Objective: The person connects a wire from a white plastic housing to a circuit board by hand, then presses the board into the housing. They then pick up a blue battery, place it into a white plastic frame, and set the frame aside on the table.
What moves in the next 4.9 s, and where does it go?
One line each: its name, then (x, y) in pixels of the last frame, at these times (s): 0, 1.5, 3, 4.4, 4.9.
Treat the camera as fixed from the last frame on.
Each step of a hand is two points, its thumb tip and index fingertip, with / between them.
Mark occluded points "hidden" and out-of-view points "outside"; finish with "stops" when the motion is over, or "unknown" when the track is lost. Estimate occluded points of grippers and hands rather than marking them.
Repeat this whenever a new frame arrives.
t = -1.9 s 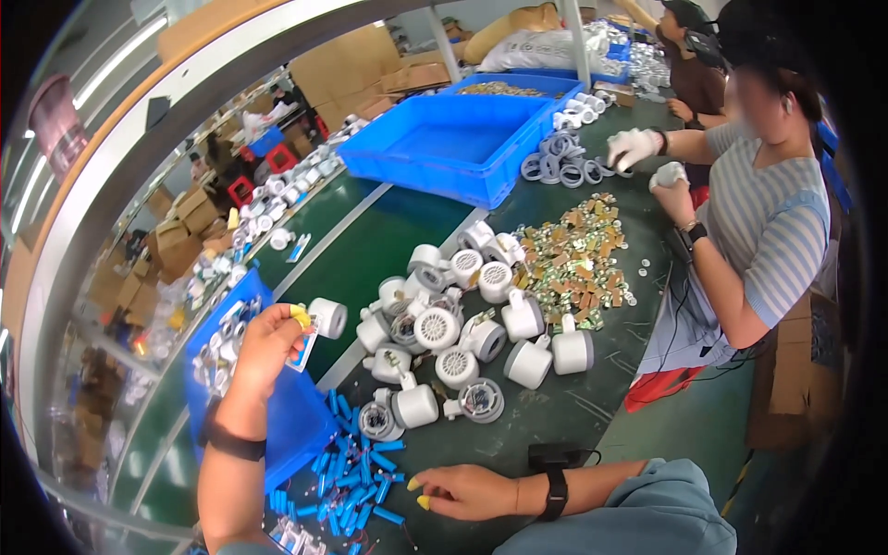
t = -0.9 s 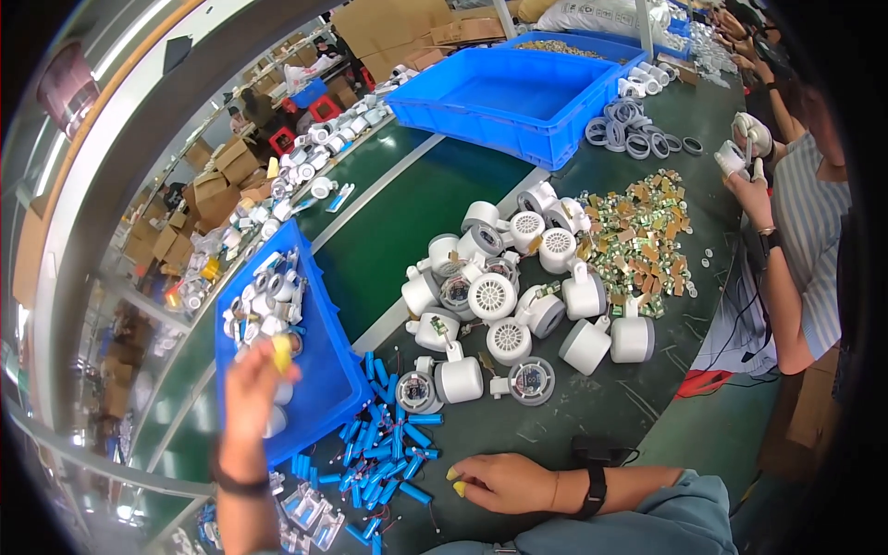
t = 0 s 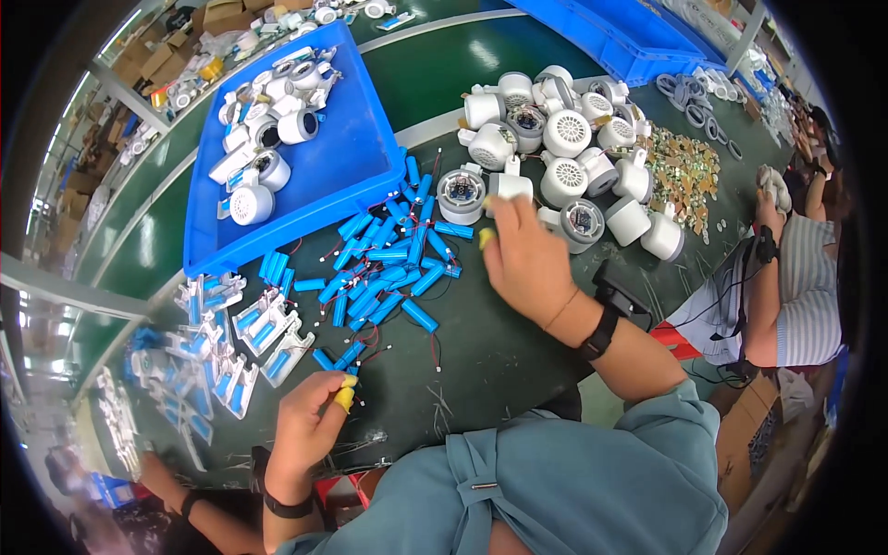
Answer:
white round housing with wired circuit board: (511, 189) (469, 297) (458, 300) stops
white plastic frame with blue battery: (284, 357) (280, 375) (441, 392) hidden hidden
left hand: (337, 396)/(346, 382) (291, 392)/(282, 367) (427, 388)/(431, 372) (430, 394)/(432, 377) (424, 392)/(429, 369)
right hand: (499, 243)/(494, 206) (517, 356)/(506, 345) (467, 385)/(459, 384) (457, 388)/(459, 379) (451, 392)/(449, 376)

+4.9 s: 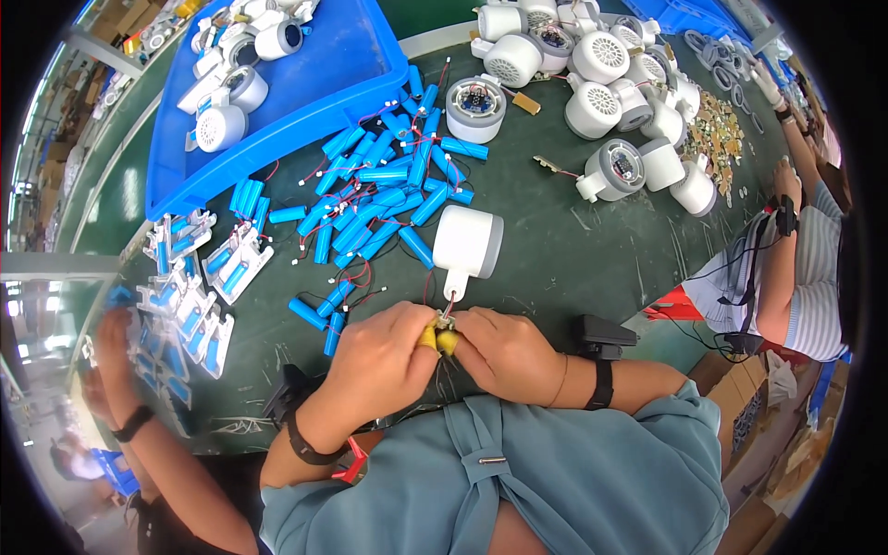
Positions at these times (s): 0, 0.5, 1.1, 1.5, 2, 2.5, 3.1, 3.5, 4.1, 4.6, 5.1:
white round housing with wired circuit board: (468, 241) (462, 242) (455, 251) (452, 252) (180, 370) (122, 350) hidden hidden hidden hidden hidden
white round housing with wired circuit board: (475, 108) (475, 108) (475, 108) (475, 108) (475, 108) (475, 108) (475, 108) (468, 117) (527, 153) (530, 148) (492, 201)
white plastic frame with blue battery: hidden (391, 340) (414, 336) (417, 336) (159, 412) hidden hidden hidden hidden hidden hidden
white plastic frame with blue battery: (240, 272) (240, 272) (240, 272) (240, 272) (240, 272) (248, 266) (244, 328) (364, 396) (410, 356) (417, 354) (438, 337)
left hand: (424, 344)/(431, 318) (417, 329)/(415, 303) (404, 326)/(408, 305) (406, 336)/(409, 312) (149, 396)/(152, 389) (209, 261)/(205, 248) (221, 320)/(225, 305) (344, 383)/(345, 369) (399, 346)/(404, 332) (403, 346)/(407, 334) (431, 319)/(443, 307)
right hand: (455, 344)/(453, 326) (474, 290)/(494, 213) (468, 294)/(492, 220) (465, 299)/(485, 222) (474, 332)/(448, 287) (479, 311)/(458, 284) (515, 142)/(513, 102) (516, 151)/(514, 144) (527, 241)/(504, 227) (500, 205)/(489, 204) (528, 270)/(510, 267)

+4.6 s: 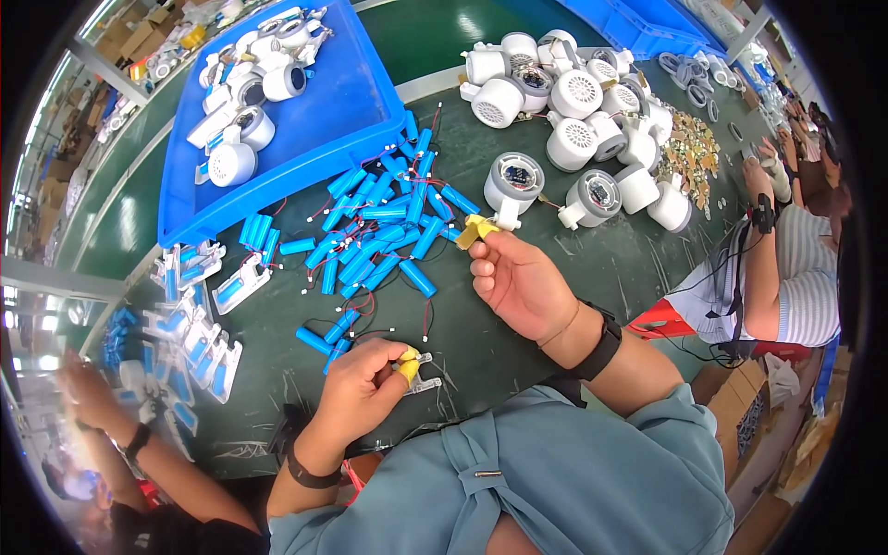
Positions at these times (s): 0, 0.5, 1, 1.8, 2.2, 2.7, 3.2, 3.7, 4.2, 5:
white round housing with wired circuit board: (513, 183) (481, 233) (480, 245) (522, 217) stops
white plastic frame with blue battery: (418, 376) (437, 359) (417, 376) stops
bunch of blue batteries: (377, 219) (377, 219) (377, 219) (350, 217) (360, 220) (388, 219) (307, 234) (59, 339) (120, 343) (120, 343)
left hand: (404, 370)/(407, 358) (429, 344)/(440, 332) (412, 350)/(423, 332) (300, 234)/(270, 218) (363, 251)/(303, 199) (410, 257)/(369, 180) (264, 227)/(253, 202) (40, 336)/(46, 331) (99, 344)/(99, 338) (257, 245)/(266, 217)
right hand: (488, 236)/(478, 237) (516, 294)/(499, 292) (498, 318)/(480, 316) (398, 193)/(409, 153) (392, 183)/(408, 155) (385, 196)/(386, 192) (339, 176)/(326, 175) (399, 238)/(388, 218) (411, 220)/(394, 187) (408, 196)/(421, 177)

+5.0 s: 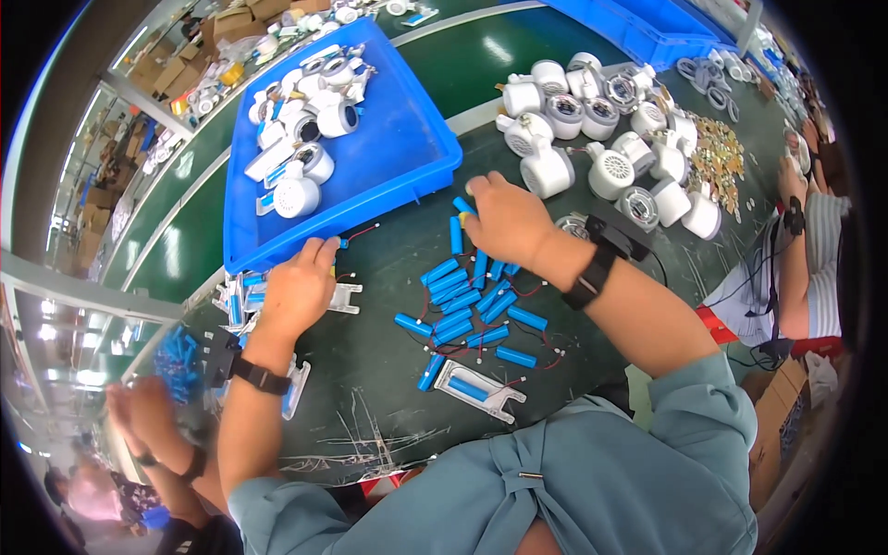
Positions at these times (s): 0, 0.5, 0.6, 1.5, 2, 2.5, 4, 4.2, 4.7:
bunch of blue batteries: (461, 302) (461, 302) (461, 302) (461, 302) (461, 302) (460, 308) (437, 255) (349, 267) (126, 382)
left hand: (322, 273)/(331, 247) (311, 267)/(322, 253) (304, 274)/(317, 255) (305, 265)/(317, 249) (268, 253)/(265, 238) (449, 421)/(437, 360) (443, 259)/(442, 223) (363, 248)/(356, 230) (120, 359)/(122, 362)
right hand: (466, 223)/(475, 205) (456, 166)/(448, 141) (460, 163)/(444, 137) (400, 180)/(431, 204) (399, 174)/(428, 185) (505, 344)/(470, 261) (439, 235)/(439, 198) (437, 235)/(428, 187) (545, 305)/(525, 271)

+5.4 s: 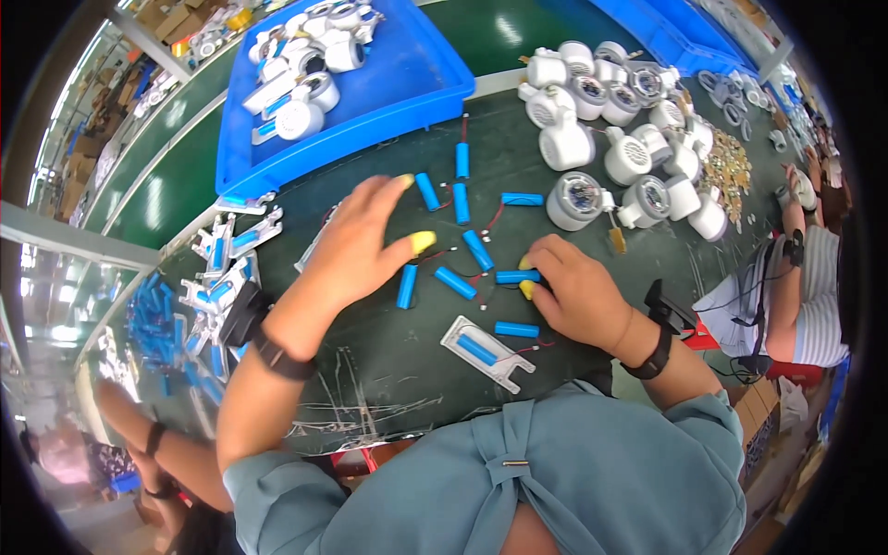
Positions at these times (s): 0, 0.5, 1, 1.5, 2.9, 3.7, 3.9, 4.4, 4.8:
small bunch of blue batteries: (469, 250) (466, 275) (465, 241) (423, 237) (404, 200) (95, 291) (106, 307) hidden hidden
left hand: (409, 236)/(403, 182) (431, 309)/(446, 258) (446, 266)/(445, 233) (372, 257)/(371, 231) (432, 194)/(404, 169) (99, 278)/(98, 280) (108, 298)/(104, 301) (336, 283)/(337, 256) (217, 279)/(200, 255)
right hand: (541, 294)/(534, 267) (531, 308)/(528, 252) (500, 279)/(501, 222) (496, 263)/(488, 229) (423, 170)/(407, 182) (407, 522)/(309, 452) outside/(284, 513) (452, 398)/(421, 365) (623, 283)/(627, 265)

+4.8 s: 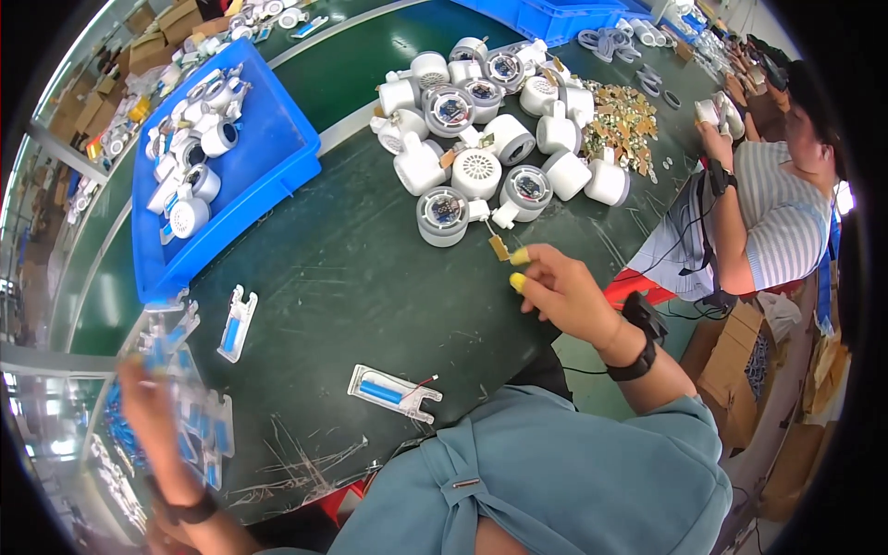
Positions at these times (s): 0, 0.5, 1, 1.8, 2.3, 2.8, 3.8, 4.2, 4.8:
white round housing with wired circuit board: (443, 215) (441, 209) (404, 226) (390, 249) (385, 258) (385, 255) (387, 256) stops
white plastic frame with blue battery: (391, 393) (391, 393) (393, 398) (401, 358) (403, 360) (407, 351) (378, 362) (377, 361) (378, 385)
left hand: (162, 373)/(144, 355) (333, 399)/(332, 374) (381, 386)/(382, 370) (378, 346)/(381, 329) (382, 352)/(380, 340) (391, 356)/(386, 339) (392, 350)/(381, 333) (390, 350)/(380, 332) (374, 354)/(375, 336)
right hand: (518, 279)/(519, 259) (493, 243)/(492, 229) (436, 294)/(422, 301) (414, 334)/(403, 337) (416, 341)/(402, 340) (416, 336)/(406, 327) (410, 349)/(395, 326) (407, 352)/(390, 327) (411, 352)/(389, 337)

